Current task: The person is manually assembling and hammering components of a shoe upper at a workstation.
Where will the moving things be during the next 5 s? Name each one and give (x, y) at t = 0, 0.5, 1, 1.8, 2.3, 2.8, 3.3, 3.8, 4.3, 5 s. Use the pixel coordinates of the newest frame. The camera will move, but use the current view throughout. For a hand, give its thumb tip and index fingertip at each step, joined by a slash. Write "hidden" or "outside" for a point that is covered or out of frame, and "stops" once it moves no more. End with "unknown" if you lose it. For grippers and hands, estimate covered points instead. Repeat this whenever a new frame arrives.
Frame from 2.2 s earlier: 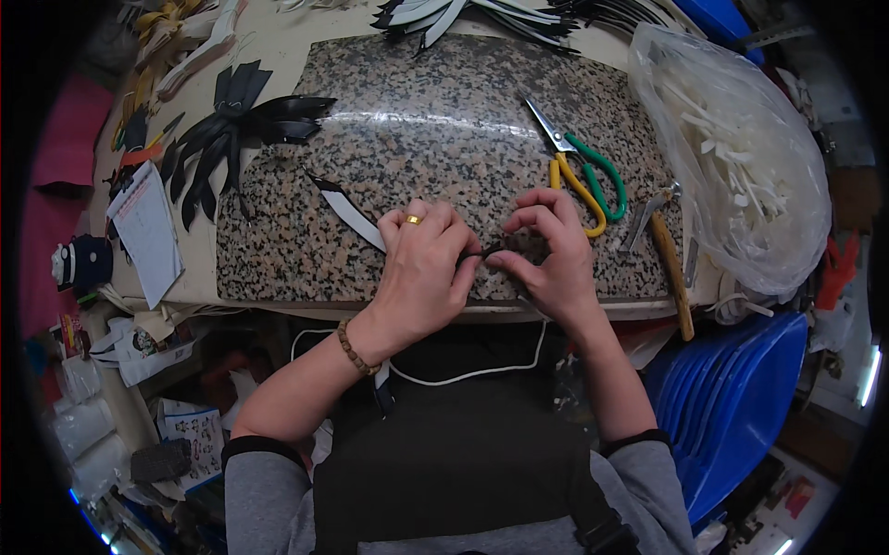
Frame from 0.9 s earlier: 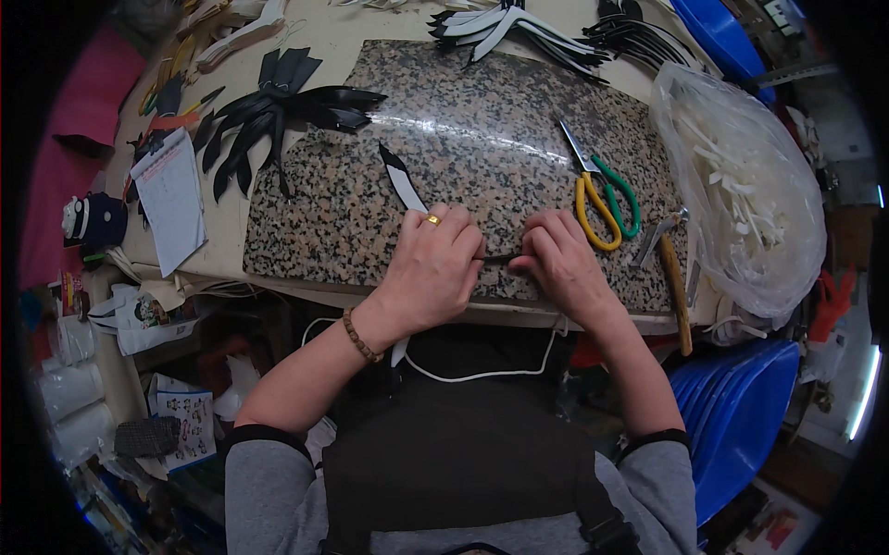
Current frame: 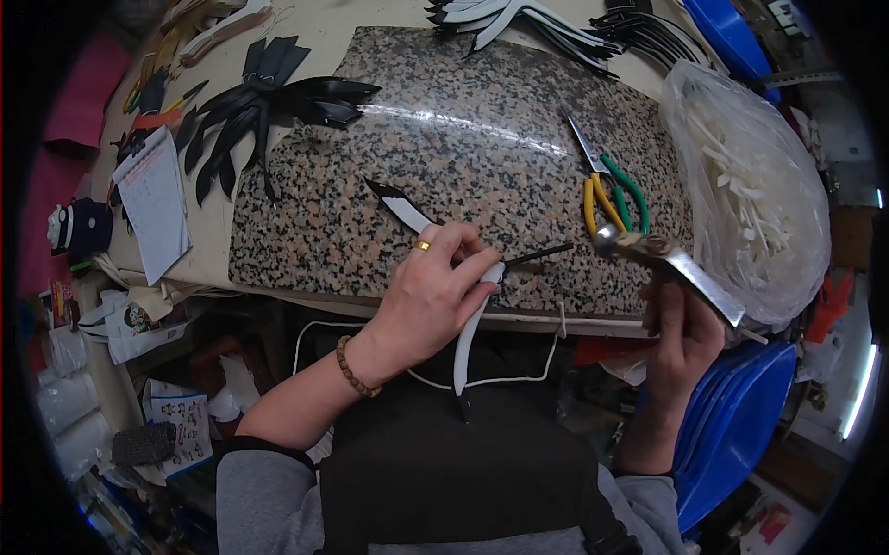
black and white Y-shaped sandal strap: (490, 271) (491, 268) (493, 269) (489, 260) (490, 253) (487, 254) (483, 249) (479, 249) (482, 251) outside
wooden-handled hammer: (670, 282) (587, 296) (596, 290) (613, 329) (581, 322) (578, 310) (582, 316) (578, 317) (672, 270) (658, 262)
left hand: (484, 288)/(495, 255) (489, 290)/(497, 264) (486, 289)/(487, 266) (483, 281)/(485, 267) (479, 259)/(475, 258) (474, 272)/(466, 270) (470, 269)/(461, 270) (463, 264)/(452, 271) (450, 237)/(459, 224) outside
right hand: (663, 283)/(654, 271) (555, 292)/(543, 256) (547, 279)/(548, 258) (575, 321)/(562, 282) (550, 304)/(532, 269) (541, 294)/(528, 262) (543, 295)/(531, 265) (542, 298)/(527, 268) (654, 254)/(667, 236) (641, 248)/(655, 235)

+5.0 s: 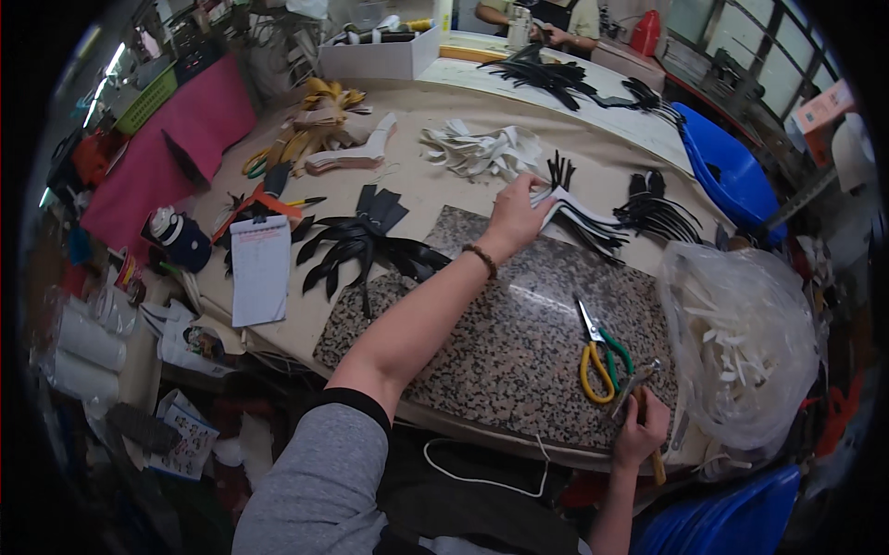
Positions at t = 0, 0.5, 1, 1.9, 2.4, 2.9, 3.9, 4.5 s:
wooden-handled hammer: (645, 411) (658, 412) (664, 412) (658, 416) stops
black Y-shaped leather strap: (369, 229) (379, 231) (421, 207) (509, 377) (512, 381) (510, 382) (509, 377) (503, 362)
left hand: (549, 203)/(538, 191) (367, 230)/(359, 218) (412, 209)/(405, 200) (480, 406)/(503, 391) (485, 412)/(506, 393) (482, 410)/(505, 393) (485, 390)/(507, 378) (495, 382)/(501, 364)
right hand: (633, 401)/(645, 390) (648, 401)/(660, 389) (654, 397)/(667, 387) (527, 391)/(521, 383) (542, 401)/(535, 394) (529, 406)/(527, 400) (569, 362)/(584, 352) (716, 322)/(717, 319)

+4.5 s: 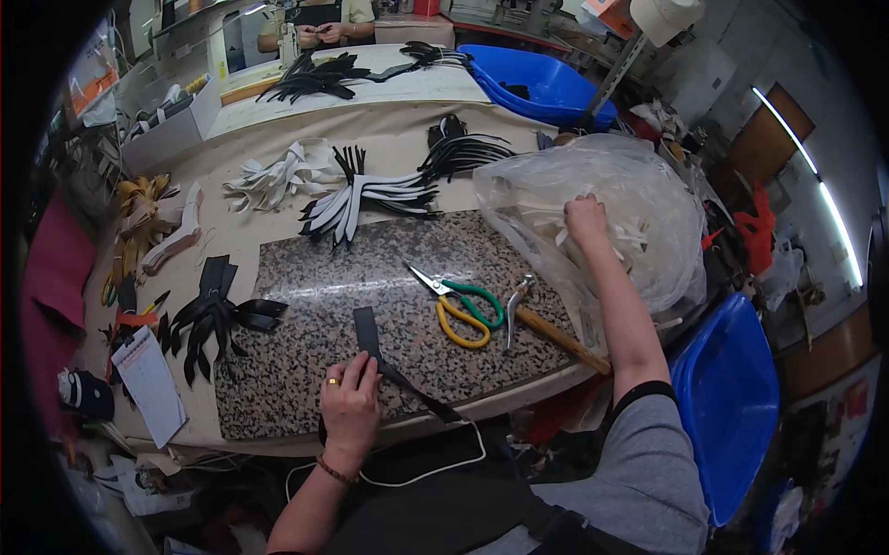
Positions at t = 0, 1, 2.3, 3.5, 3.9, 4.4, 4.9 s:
black Y-shaped leather strap: (372, 358) (383, 339) (383, 339) (383, 339) (383, 339) (383, 337) (358, 351)
white V-shaped lining strip: hidden (403, 375) (387, 346) (389, 352) (389, 352) (391, 349) (363, 359)
left hand: (376, 379)/(371, 361) (406, 384)/(414, 373) (375, 364)/(376, 360) (371, 360)/(369, 354) (371, 358)/(370, 353) (379, 378)/(385, 358) (348, 394)/(359, 370)
right hand: (566, 214)/(566, 212) (424, 382)/(430, 377) (401, 349)/(404, 355) (400, 355)/(407, 366) (398, 357)/(406, 365) (407, 363)/(412, 371) (391, 392)/(394, 391)

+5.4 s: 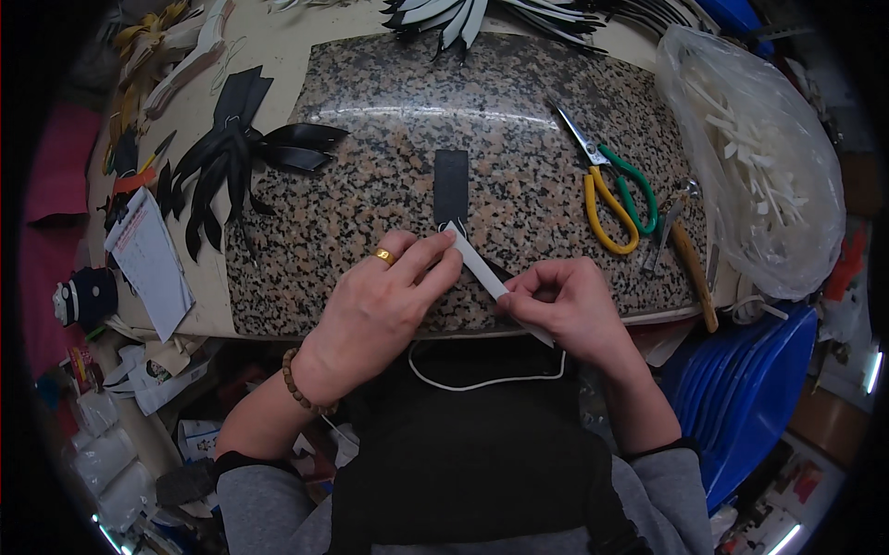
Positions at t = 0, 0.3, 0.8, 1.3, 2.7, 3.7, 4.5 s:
white V-shaped lining strip: (454, 236) (450, 238) (450, 237) (447, 236) (440, 251) (442, 242) (433, 250)
left hand: (420, 288)/(450, 252) (430, 295)/(469, 250) (437, 304)/(486, 264) (448, 313)/(511, 284) (346, 320)/(346, 300) (340, 323)/(338, 313) (363, 330)/(352, 300)
right hand: (502, 298)/(509, 304) (514, 301)/(521, 310) (523, 298)/(530, 313) (542, 311)/(545, 319) (446, 271)/(426, 253) (437, 295)/(415, 281) (426, 283)/(410, 271)

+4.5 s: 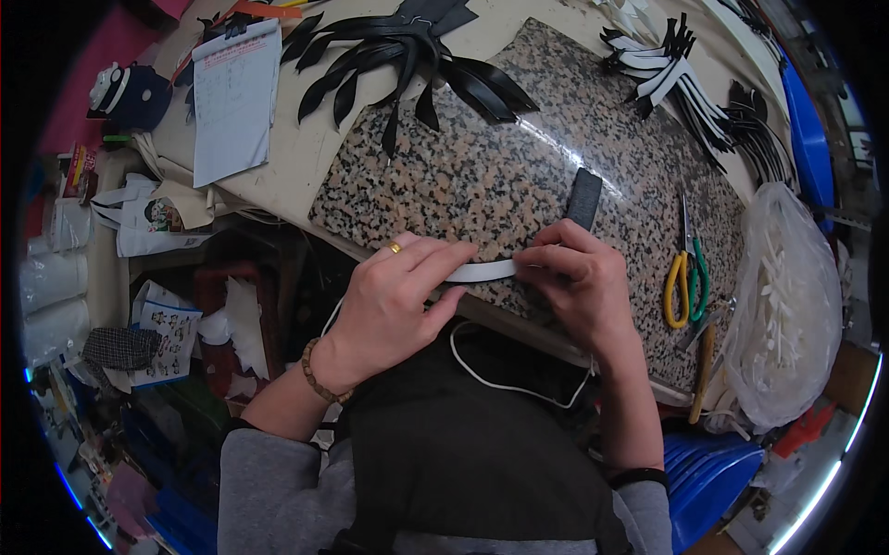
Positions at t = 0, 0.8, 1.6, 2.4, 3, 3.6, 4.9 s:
black Y-shaped leather strap: (571, 233) (570, 231) (575, 253) (562, 292) (558, 287) (566, 292) (573, 301)
white V-shaped lining strip: (560, 248) (557, 249) (566, 260) (548, 284) (553, 280) (554, 285) (535, 229)
scissors with yellow and green handles: (686, 261) (686, 261) (686, 261) (686, 261) (686, 261) (686, 261) (609, 414)
long white cord: (503, 387) (503, 387) (503, 387) (520, 397) (525, 390) (539, 387) (589, 393)
left hand: (453, 285)/(469, 252) (445, 300)/(475, 272) (536, 256)/(562, 254) (535, 296)/(565, 287) (537, 319)/(563, 308) (523, 323)/(574, 306) (547, 317)/(587, 306)
right hand: (526, 272)/(522, 255) (506, 262)/(524, 252) (577, 370)/(585, 344) (599, 362)/(613, 357) (578, 304)/(585, 298) (606, 322)/(612, 320) (563, 458)/(579, 431)

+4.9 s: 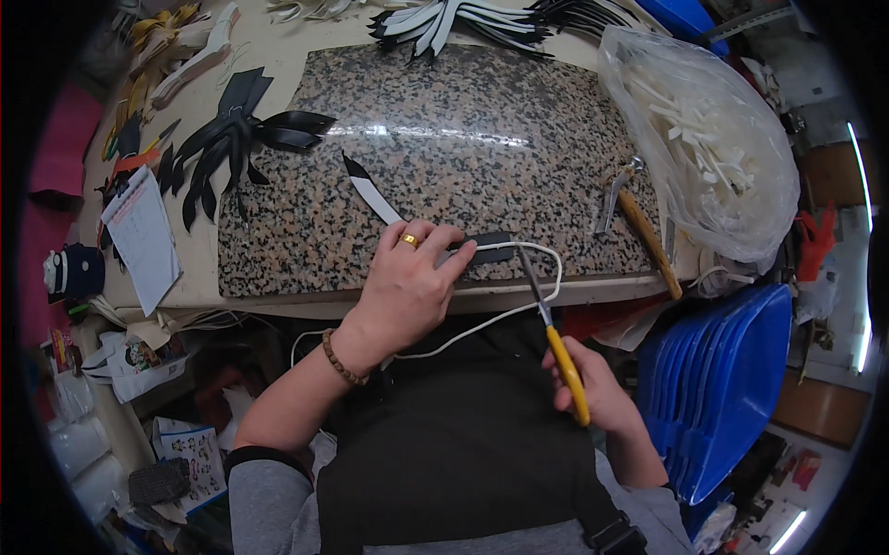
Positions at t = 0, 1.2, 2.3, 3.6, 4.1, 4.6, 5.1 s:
black Y-shaped leather strap: (456, 250) (443, 248) (434, 252) (438, 254) (451, 251) (463, 250) (465, 251)
white V-shaped lining strip: (385, 211) (366, 200) (364, 208) (367, 210) (371, 217) (379, 223) (385, 231)
scissors with yellow and green handles: (551, 333) (605, 205) (538, 140) stops
left hand: (442, 277)/(469, 247) (446, 268)/(464, 230) (445, 264)/(441, 236) (437, 260)/(440, 247) (452, 258)/(455, 245) (468, 256)/(471, 245) (476, 253)/(476, 246)
right hand: (536, 397)/(548, 365) (589, 233)/(607, 222) (477, 261)/(467, 243) (482, 255)/(491, 237) (490, 255)/(502, 238) (492, 254)/(506, 239) (497, 251)/(509, 233)

